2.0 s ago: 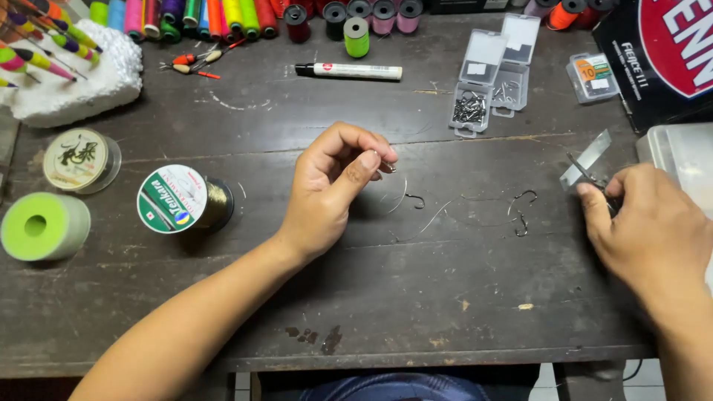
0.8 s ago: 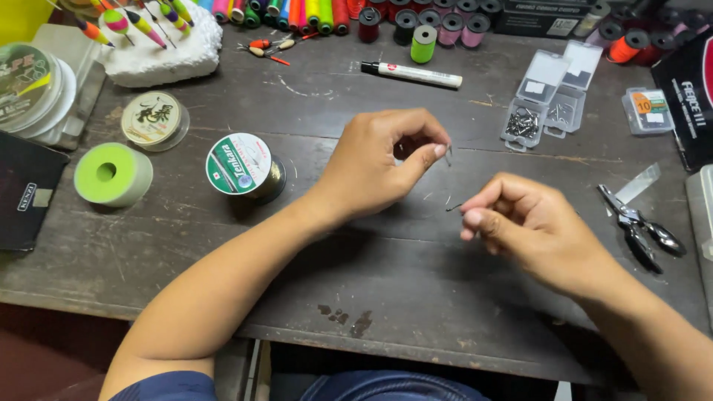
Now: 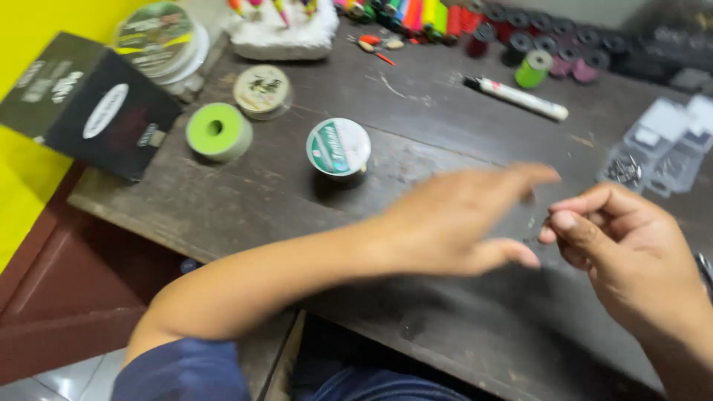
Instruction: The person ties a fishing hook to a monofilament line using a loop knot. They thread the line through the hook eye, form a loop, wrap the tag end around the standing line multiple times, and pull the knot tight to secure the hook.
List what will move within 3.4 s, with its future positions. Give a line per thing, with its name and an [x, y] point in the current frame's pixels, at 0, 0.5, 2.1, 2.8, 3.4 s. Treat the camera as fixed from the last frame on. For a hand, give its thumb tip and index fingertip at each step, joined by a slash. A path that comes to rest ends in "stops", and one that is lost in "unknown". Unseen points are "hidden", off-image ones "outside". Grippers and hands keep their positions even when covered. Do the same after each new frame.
dark fishing hook: [541, 245] [535, 246] [589, 250] [583, 249] [584, 246]
left hand: [526, 259]/[545, 180] [344, 168]/[353, 171] [359, 143]/[370, 152] [428, 236]/[433, 255] [415, 29]/[447, 13]
right hand: [564, 219]/[560, 215] [624, 208]/[627, 206] outside outside outside

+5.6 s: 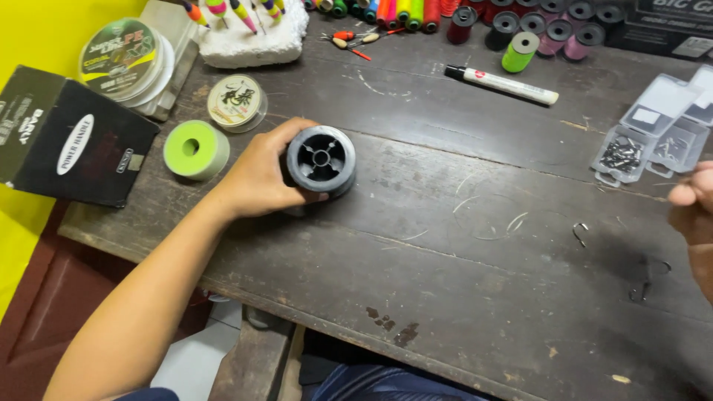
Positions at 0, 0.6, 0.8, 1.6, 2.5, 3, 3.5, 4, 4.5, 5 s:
black spool of fishing line with green label: [321, 163] [342, 158] stops
clear monofilament line: hidden [448, 137] [468, 142] [565, 168] [574, 120] [589, 122] [538, 124] [579, 160] [651, 177] [615, 168]
dark fishing hook: hidden [584, 232] [580, 234] [523, 184] [466, 158] [603, 195] [526, 221] [579, 232] [512, 265] [512, 265]
dark fishing hook: hidden hidden hidden [569, 232] [667, 264] [659, 278] [653, 289] [615, 247] [608, 260] [608, 260]
dark fishing hook: [660, 266] hidden hidden hidden hidden hidden outside outside stops
dark fishing hook: [638, 293] [638, 293] [638, 293] [638, 293] hidden hidden [686, 369] [710, 377] stops
left hand: [326, 199]/[324, 137] [349, 179]/[380, 113] [386, 183]/[406, 137] [558, 158]/[545, 162] [493, 28]/[484, 60] [456, 35]/[456, 51] [455, 67]/[456, 81] [449, 96]/[446, 111] [632, 153]/[620, 173] [602, 151]/[582, 154]

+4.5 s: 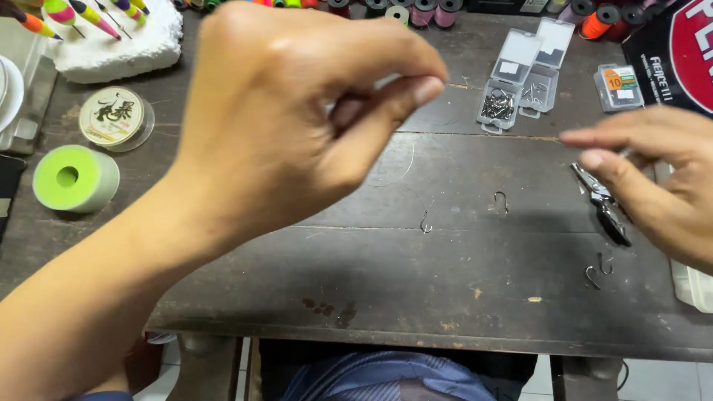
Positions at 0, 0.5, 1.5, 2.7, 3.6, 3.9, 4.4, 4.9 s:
clear monofilament line: [457, 94] [457, 102] [490, 118] [479, 110] [448, 128] [452, 138] [453, 120] [452, 129]
left hand: [437, 75]/[433, 95] [428, 83]/[414, 89] [475, 130]/[471, 146] [413, 117]/[422, 137] [435, 129]/[432, 145] [442, 140]/[446, 159] [424, 121]/[428, 131] [451, 137]/[453, 86]
right hand: [583, 155]/[569, 135] [498, 102]/[488, 113] [545, 80]/[519, 106] [548, 86]/[539, 96] [450, 164]/[473, 106] [452, 151]/[457, 144] [475, 121]/[478, 120] [461, 132]/[465, 133]

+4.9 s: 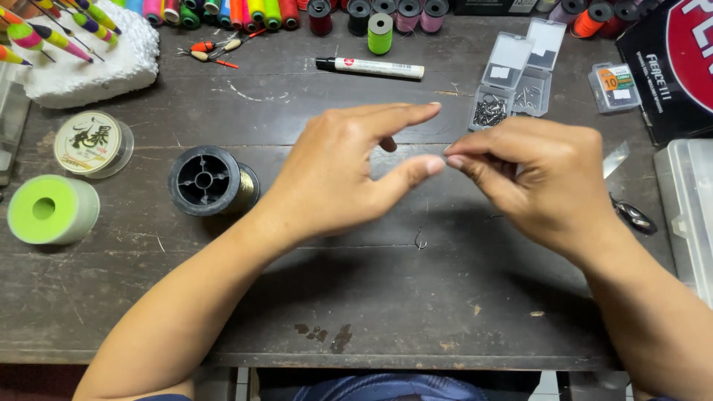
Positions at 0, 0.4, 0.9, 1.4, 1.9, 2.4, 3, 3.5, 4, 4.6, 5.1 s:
clear monofilament line: [440, 153] [445, 154] [372, 133] [381, 130] [357, 149] [362, 147] [411, 138] [483, 146] [490, 165] [471, 148] [475, 126]
left hand: [437, 166]/[438, 110] [429, 164]/[442, 105] [262, 126]/[264, 124] [215, 132]/[214, 133] [180, 167]/[181, 174] [189, 164]/[189, 176] [22, 172]/[21, 113] [190, 85]/[193, 47] [480, 180]/[475, 188] [442, 162]/[449, 165] [412, 136]/[413, 144]
right hand: [450, 155]/[454, 156] [455, 157]/[458, 157] [479, 128]/[482, 136] [533, 121]/[540, 117] [514, 126]/[521, 124] [512, 125]/[517, 124] [516, 123]/[522, 125] [502, 139]/[506, 146] [507, 144]/[507, 153] [494, 129]/[499, 130] [542, 114]/[542, 109]

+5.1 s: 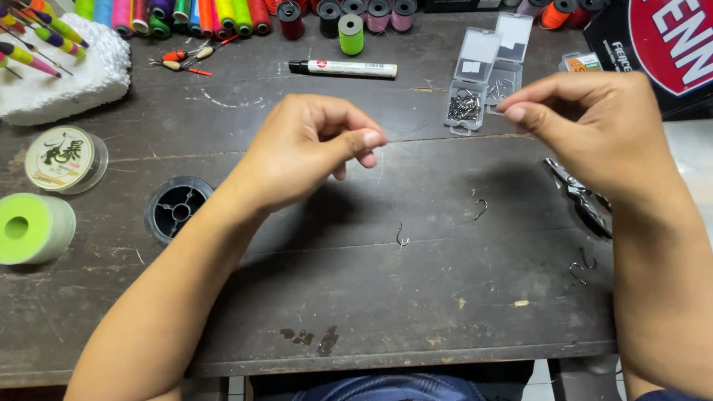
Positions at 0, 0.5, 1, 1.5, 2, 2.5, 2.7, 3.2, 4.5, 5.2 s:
clear monofilament line: [442, 124] [455, 110] [406, 130] [381, 160] [379, 173] [391, 170] [421, 165] [439, 148] [421, 162] [433, 155]
left hand: [380, 137]/[382, 145] [379, 135]/[381, 146] [390, 134]/[392, 144] [390, 121]/[395, 127] [397, 127]/[401, 135] [394, 133]/[398, 142] [413, 161]/[411, 174] [417, 168]/[422, 171] [415, 162]/[414, 171] [411, 164]/[421, 164]
right hand: [508, 108]/[508, 104] [535, 73]/[540, 75] [541, 63]/[552, 42] [377, 216]/[371, 192] [360, 245]/[363, 253] [385, 226]/[397, 222] [419, 173]/[419, 133] [455, 128]/[461, 131] [423, 169]/[423, 151] [447, 146]/[446, 148]

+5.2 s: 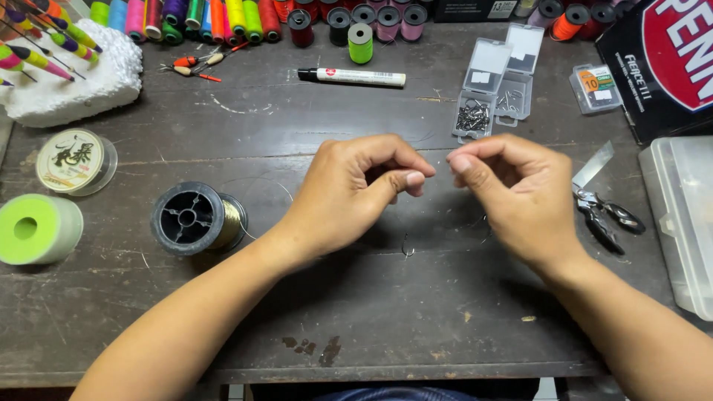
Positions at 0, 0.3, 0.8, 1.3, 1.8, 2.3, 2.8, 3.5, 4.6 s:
clear monofilament line: [441, 167] [431, 179] [428, 175] [460, 139] [432, 177] [434, 183] [431, 183] [447, 164] [453, 163]
left hand: [418, 176]/[428, 176] [425, 180]/[419, 148] [418, 167]/[418, 174] [401, 155]/[396, 163] [415, 172]/[406, 175] [423, 182]/[413, 186] [410, 174]/[403, 194] [418, 179]/[409, 184] [412, 176]/[405, 184]
right hand: [455, 158]/[454, 160] [438, 176]/[440, 178] [438, 182]/[436, 178] [523, 110]/[532, 115] [451, 186]/[463, 155] [441, 181]/[444, 153] [432, 191]/[430, 177] [508, 141]/[527, 142] [530, 143]/[533, 142]

